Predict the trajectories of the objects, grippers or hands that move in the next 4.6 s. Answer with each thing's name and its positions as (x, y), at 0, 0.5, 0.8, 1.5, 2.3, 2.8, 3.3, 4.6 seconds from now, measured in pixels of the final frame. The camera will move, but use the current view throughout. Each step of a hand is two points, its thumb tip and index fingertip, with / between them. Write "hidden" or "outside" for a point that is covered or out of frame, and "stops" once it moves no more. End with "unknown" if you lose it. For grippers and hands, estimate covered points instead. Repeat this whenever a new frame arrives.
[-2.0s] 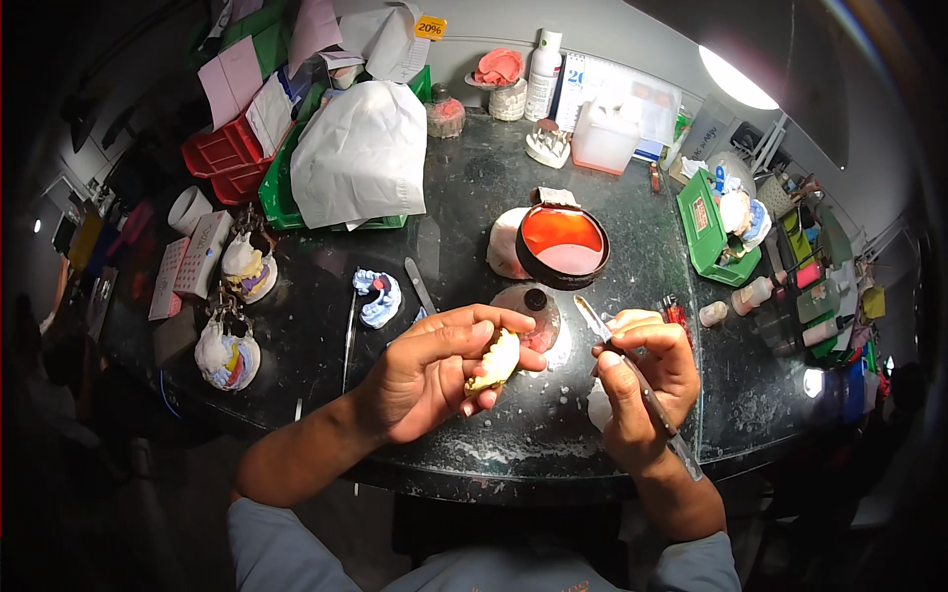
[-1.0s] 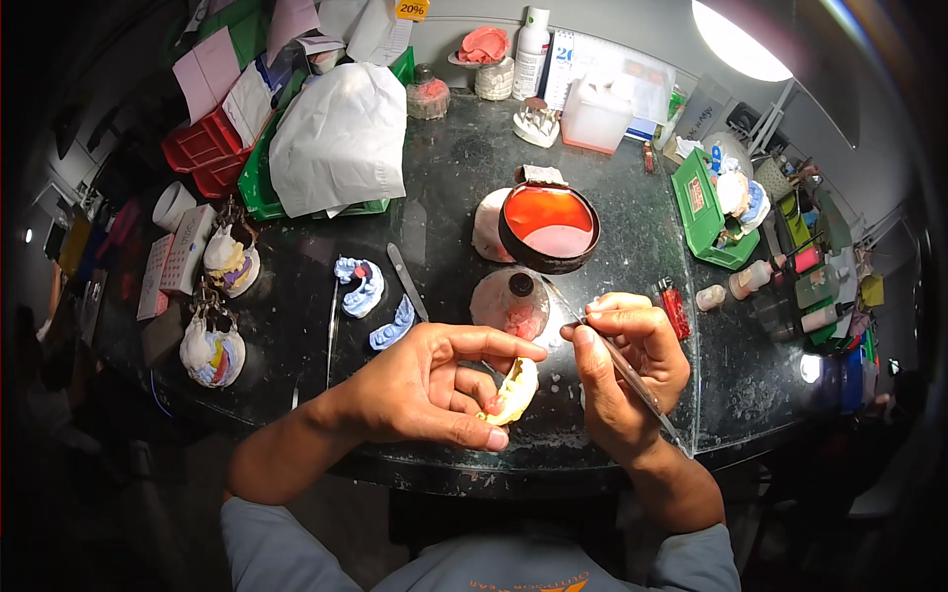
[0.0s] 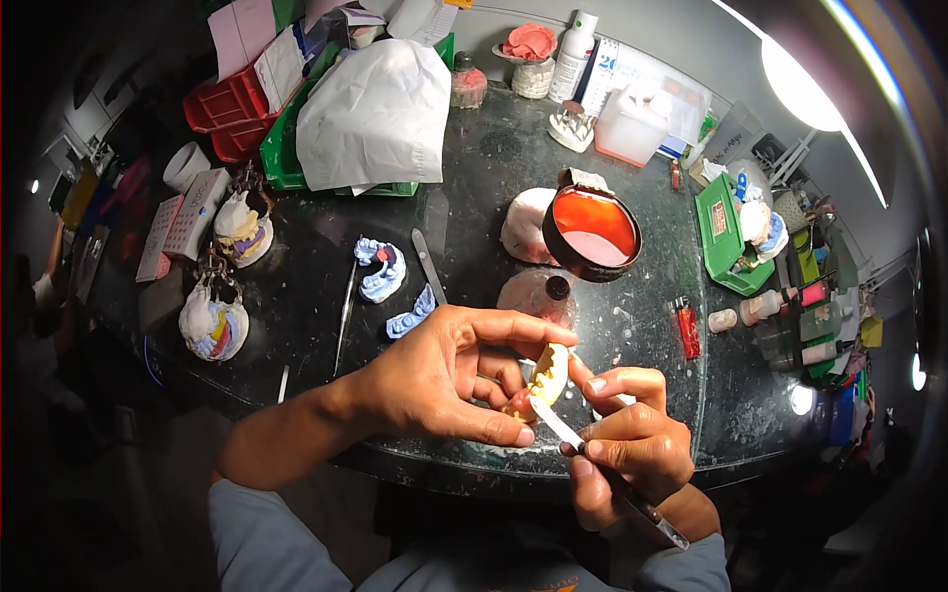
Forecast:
wax knife with wooden handle: (609, 472) (603, 475) (607, 476) (607, 473) (629, 377) (629, 378) (634, 382) (619, 475)
left hand: (523, 442)/(571, 335) (521, 442)/(567, 336) (521, 442)/(571, 336) (521, 442)/(569, 336) (517, 448)/(563, 358) (522, 451)/(568, 354) (526, 444)/(562, 348) (524, 440)/(563, 343)
right hand: (566, 456)/(588, 446) (562, 455)/(577, 448) (570, 459)/(587, 453) (567, 455)/(583, 447) (591, 348)/(608, 328) (592, 349)/(607, 329) (599, 356)/(616, 339) (577, 458)/(595, 450)

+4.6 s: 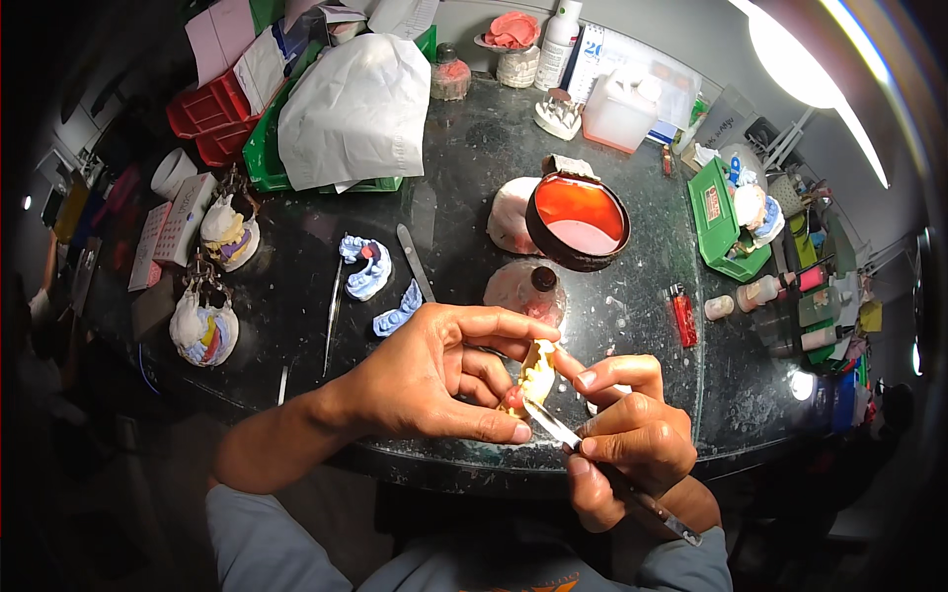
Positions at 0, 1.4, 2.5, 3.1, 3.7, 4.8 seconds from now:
yellow dental cast: (535, 377) (524, 371) (537, 378) (533, 377) (532, 378) (516, 348)
wax knife with wooden handle: (612, 471) (612, 469) (610, 467) (604, 466) (610, 473) (635, 385)
left hand: (513, 437)/(550, 335) (522, 436)/(527, 332) (512, 439)/(554, 330) (513, 435)/(553, 329) (510, 439)/(552, 333) (509, 413)/(521, 287)
right hand: (568, 453)/(585, 445) (562, 444)/(585, 436) (564, 447)/(586, 440) (558, 447)/(577, 439) (563, 454)/(580, 444) (614, 388)/(637, 372)

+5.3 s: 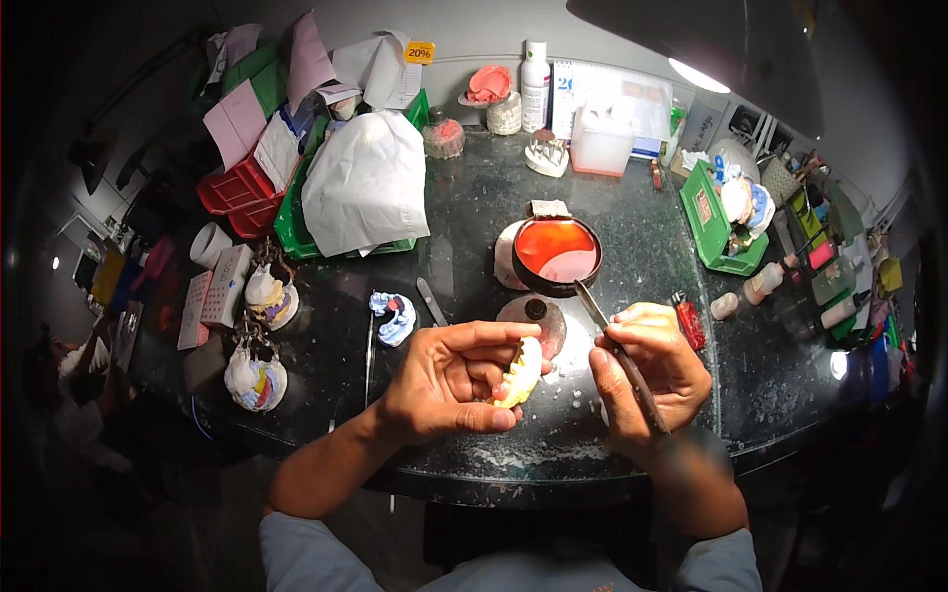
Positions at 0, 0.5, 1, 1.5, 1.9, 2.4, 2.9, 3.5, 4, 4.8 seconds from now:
yellow dental cast: (521, 374) (534, 380) (542, 376) (547, 385) (542, 388) (539, 389) (541, 390) (553, 397) (536, 373) (525, 365)
wax knife with wooden handle: (627, 367) (692, 278) (695, 346) (650, 421) (643, 424) (641, 424) (641, 424) (631, 434) (623, 395) (598, 405)
left hand: (511, 426)/(534, 329) (524, 433)/(540, 339) (532, 427)/(545, 333) (544, 439)/(555, 349) (543, 438)/(553, 351) (542, 434)/(555, 349) (543, 435)/(556, 349) (539, 441)/(568, 355) (538, 435)/(537, 331) (535, 417)/(525, 317)
right hand: (598, 352)/(615, 330) (627, 269)/(631, 267) (669, 329)/(663, 316) (607, 416)/(602, 402) (592, 417)/(592, 405) (590, 415)/(589, 407) (595, 413)/(590, 405) (606, 423)/(608, 402) (601, 393)/(608, 352) (555, 407)/(565, 370)

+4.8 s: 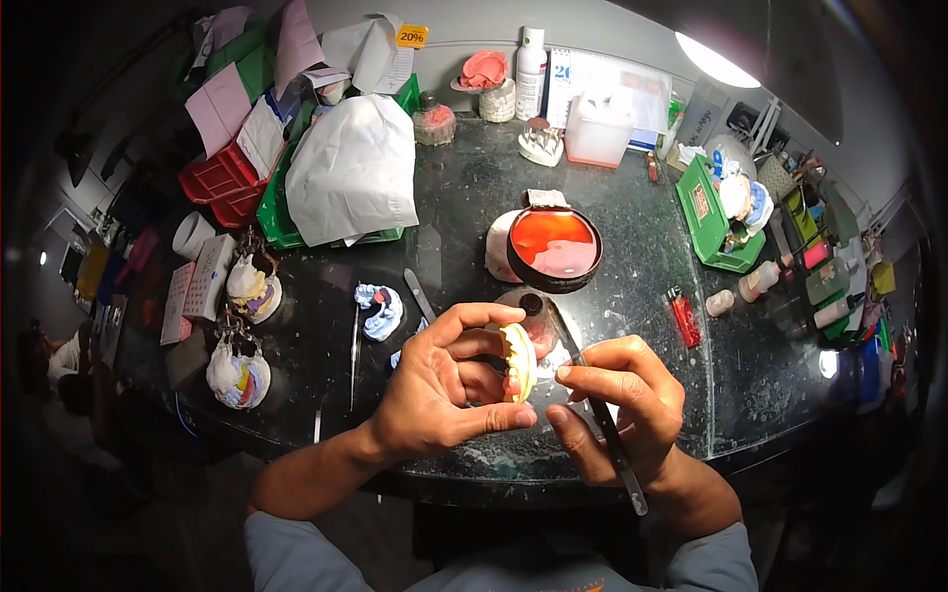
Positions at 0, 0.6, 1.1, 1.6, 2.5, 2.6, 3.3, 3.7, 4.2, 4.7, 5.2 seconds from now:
yellow dental cast: (518, 363) (518, 375) (513, 367) (507, 379) (508, 384) stops
wax knife with wooden handle: (597, 407) (587, 410) (631, 428) (607, 459) (598, 468) (598, 468) (598, 472) (597, 473) (601, 473) (594, 469) (592, 471)
left hand: (530, 418)/(519, 311) (494, 358)/(508, 322) (496, 383)/(470, 342) (500, 405)/(469, 389) unknown
right hand: (550, 407)/(563, 370) (544, 404)/(555, 375) (590, 410)/(625, 385) (567, 442)/(599, 426) (556, 448)/(584, 434) (557, 449)/(583, 436) (556, 455)/(582, 439) (564, 451)/(584, 440) (566, 451)/(586, 440) (553, 450)/(577, 438) (559, 453)/(575, 442)

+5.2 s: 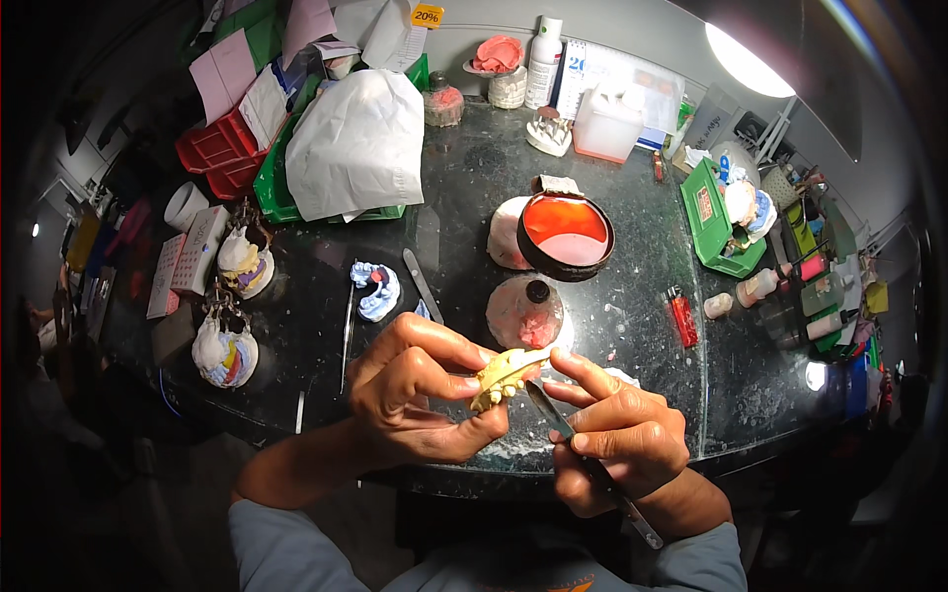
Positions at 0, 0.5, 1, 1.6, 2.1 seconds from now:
yellow dental cast: (507, 374) (507, 374) (505, 368) (506, 353) (505, 372)
wax knife with wooden handle: (594, 465) (594, 463) (612, 444) (619, 414) (594, 448)
left hand: (512, 405)/(465, 387) (509, 405)/(463, 387) (502, 389)/(470, 371) (493, 368)/(471, 356) (503, 390)/(472, 380)
right hand: (560, 445)/(580, 434) (564, 441)/(584, 431) (575, 417)/(606, 399) (579, 380)/(604, 369) (559, 419)/(583, 411)

